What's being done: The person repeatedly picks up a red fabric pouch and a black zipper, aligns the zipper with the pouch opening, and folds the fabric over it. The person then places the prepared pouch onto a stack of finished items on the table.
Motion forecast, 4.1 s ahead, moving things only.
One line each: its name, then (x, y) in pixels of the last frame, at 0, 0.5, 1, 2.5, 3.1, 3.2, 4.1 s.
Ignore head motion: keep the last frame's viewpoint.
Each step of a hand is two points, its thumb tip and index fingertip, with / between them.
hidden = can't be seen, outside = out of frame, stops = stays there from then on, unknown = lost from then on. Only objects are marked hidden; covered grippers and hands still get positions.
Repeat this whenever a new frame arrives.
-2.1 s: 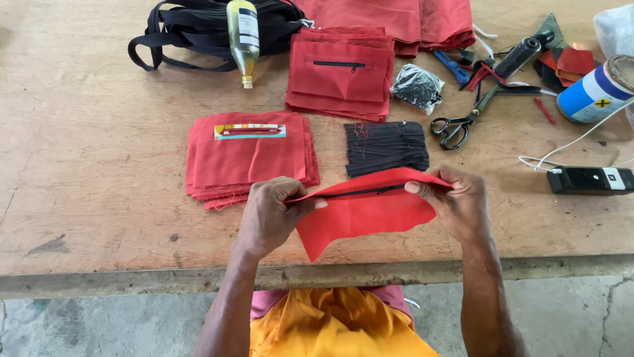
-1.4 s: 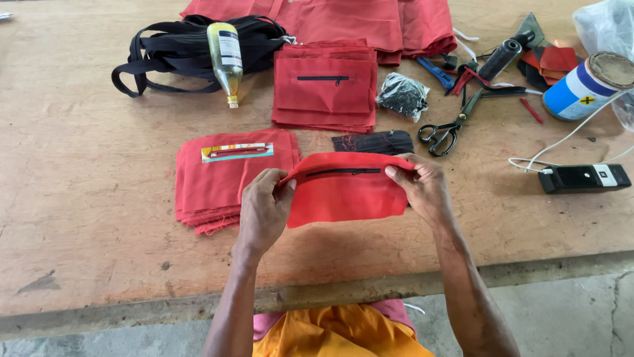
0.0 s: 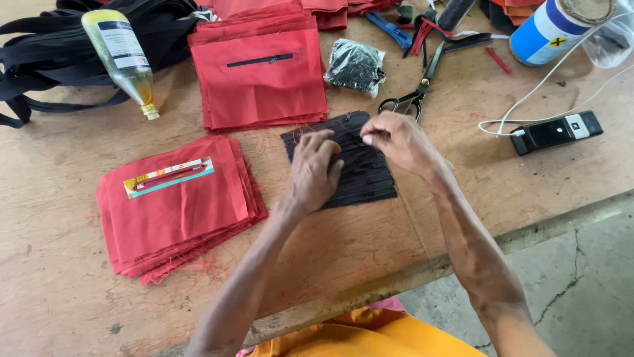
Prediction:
black zipper: hidden (355, 161) (384, 95) (338, 193) (304, 245) stops
left hand: (340, 162)/(337, 147) (357, 178)/(345, 151) (344, 172)/(344, 171) (355, 224)/(337, 196) (307, 265)/(301, 248) (307, 264)/(301, 243) (304, 264)/(301, 248)
right hand: (362, 141)/(363, 134) (367, 159)/(376, 152) (424, 90)/(428, 80) (356, 195)/(355, 188) (332, 242)/(336, 235) (331, 244)/(337, 234) (338, 241)/(337, 236)

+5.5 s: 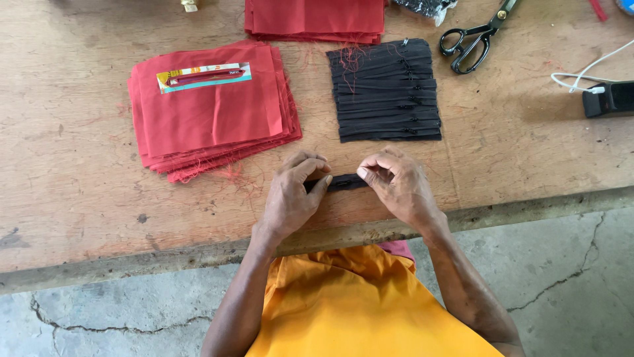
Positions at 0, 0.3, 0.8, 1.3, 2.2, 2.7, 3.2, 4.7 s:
red fabric panel with slot: (209, 103) (209, 103) (209, 103) (217, 111) (158, 145) (259, 133) (292, 140) (334, 245)
black zipper: (330, 183) (320, 204) stops
left hand: (328, 179)/(326, 171) (298, 155)/(291, 135) (266, 131)/(261, 125) (217, 129)/(212, 125) (67, 177)/(66, 146) (210, 119)/(212, 108) (219, 129)/(194, 131) (274, 233)/(271, 217)
right hand: (358, 173)/(362, 171) (333, 161)/(340, 161) (282, 143)/(277, 127) (267, 127)/(263, 109) (219, 155)/(217, 107) (324, 97)/(300, 92) (337, 125)/(334, 113) (395, 211)/(396, 202)

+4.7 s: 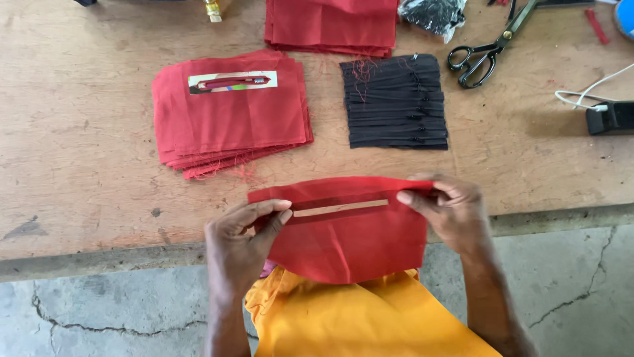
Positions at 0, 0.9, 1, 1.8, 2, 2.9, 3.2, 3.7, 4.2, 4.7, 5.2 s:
red fabric panel with slot: (344, 228) (334, 219) (333, 220) (334, 223) (334, 222) (334, 223) (335, 221) (333, 221) (335, 215) stops
left hand: (287, 214)/(284, 198) (276, 213)/(276, 208) (276, 215)/(275, 208) (275, 219)/(274, 211) (278, 218)/(276, 211) (285, 219)/(285, 206) (285, 221)/(285, 208) (284, 218)/(283, 209) (288, 210)/(277, 207) (288, 210)/(278, 208) (287, 209)/(271, 200)
right hand: (404, 197)/(406, 189) (379, 199)/(392, 194) (379, 200)/(391, 197) (384, 200)/(383, 194) (384, 203)/(385, 193) (382, 202)/(386, 195) (380, 203)/(386, 196) (379, 205)/(390, 201) (377, 196)/(388, 193) stops

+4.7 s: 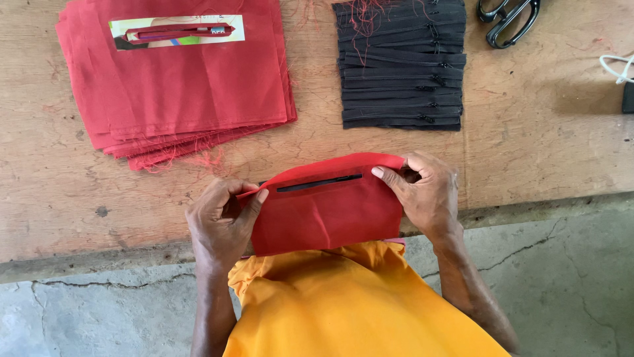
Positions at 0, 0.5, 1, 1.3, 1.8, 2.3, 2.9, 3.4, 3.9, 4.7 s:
red fabric panel with slot: (325, 202) (322, 200) (319, 199) (319, 199) (319, 199) (318, 196) (318, 197) (318, 196) (319, 193) (330, 190)
left hand: (264, 191)/(251, 189) (262, 188)/(241, 178) (261, 189)/(240, 177) (262, 190)/(240, 178) (267, 188)/(241, 170) (267, 186)/(242, 157) (266, 188)/(230, 146) (267, 188)/(235, 149) (266, 192)/(278, 175) (305, 182)/(305, 173)
right hand: (376, 172)/(388, 167) (371, 172)/(392, 171) (377, 170)/(400, 160) (343, 187)/(343, 179) (336, 183)/(333, 175) (335, 180)/(332, 171) (335, 178)/(332, 170) (333, 178)/(330, 169) (334, 176)/(330, 166) (359, 171)/(357, 159)

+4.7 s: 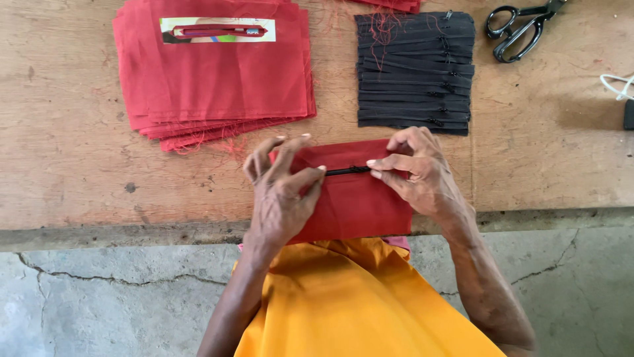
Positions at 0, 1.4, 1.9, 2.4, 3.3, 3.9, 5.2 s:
red fabric panel with slot: (343, 190) (350, 205) (372, 224) (378, 215) (386, 240) (403, 59) outside
black zipper: (342, 172) hidden hidden (370, 204) (398, 98) (418, 23) outside
left hand: (320, 182)/(321, 173) (347, 196)/(361, 183) (354, 215)/(369, 203) (311, 197)/(316, 195) (369, 224)/(386, 183) (350, 20)/outside (434, 9)/outside
right hand: (371, 174)/(370, 162) (377, 186)/(375, 174) (404, 205)/(400, 191) (429, 187)/(435, 174) (409, 214)/(405, 195) (464, 31)/(471, 18) (475, 24)/(478, 12)

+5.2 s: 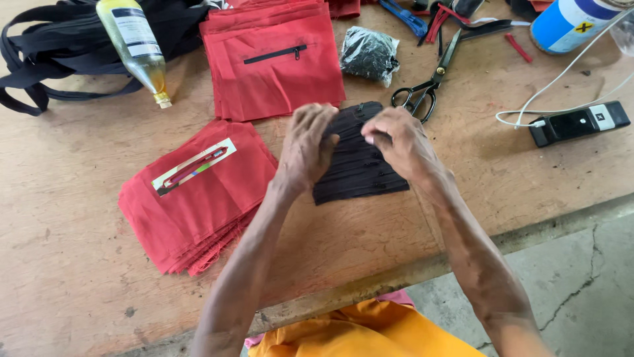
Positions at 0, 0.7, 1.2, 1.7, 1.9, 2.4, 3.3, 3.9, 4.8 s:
black zipper: hidden (358, 163) (415, 72) (332, 138) (336, 138) (336, 138) (304, 258) stops
left hand: (335, 136)/(333, 110) (354, 173)/(356, 152) (346, 167)/(347, 158) (353, 159)/(344, 138) (344, 151)/(333, 136) (334, 146)/(326, 143) (316, 256)/(311, 253) (314, 258)/(309, 249) (297, 262)/(294, 255)
right hand: (363, 137)/(361, 130) (364, 170)/(366, 154) (431, 92)/(439, 93) (349, 141)/(348, 124) (351, 158)/(346, 125) (355, 139)/(348, 129) (339, 242)/(343, 234) (340, 242)/(340, 234) (351, 240)/(345, 237)

